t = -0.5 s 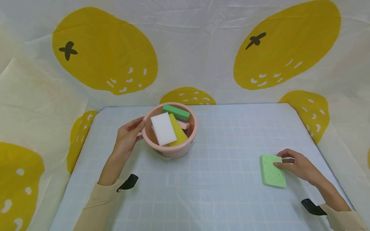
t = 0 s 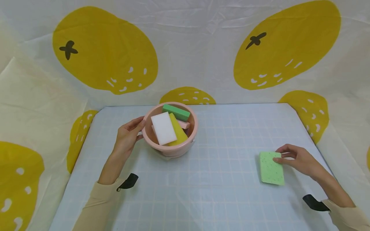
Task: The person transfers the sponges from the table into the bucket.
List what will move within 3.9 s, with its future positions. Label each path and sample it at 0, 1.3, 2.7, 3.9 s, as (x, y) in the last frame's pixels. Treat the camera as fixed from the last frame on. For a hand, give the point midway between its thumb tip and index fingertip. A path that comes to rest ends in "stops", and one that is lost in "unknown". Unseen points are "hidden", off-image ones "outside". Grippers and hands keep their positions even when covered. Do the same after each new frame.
light green speckled sponge: (272, 168) (254, 145) (222, 122) (187, 113)
right hand: (276, 157) (260, 134) (227, 109) (192, 100)

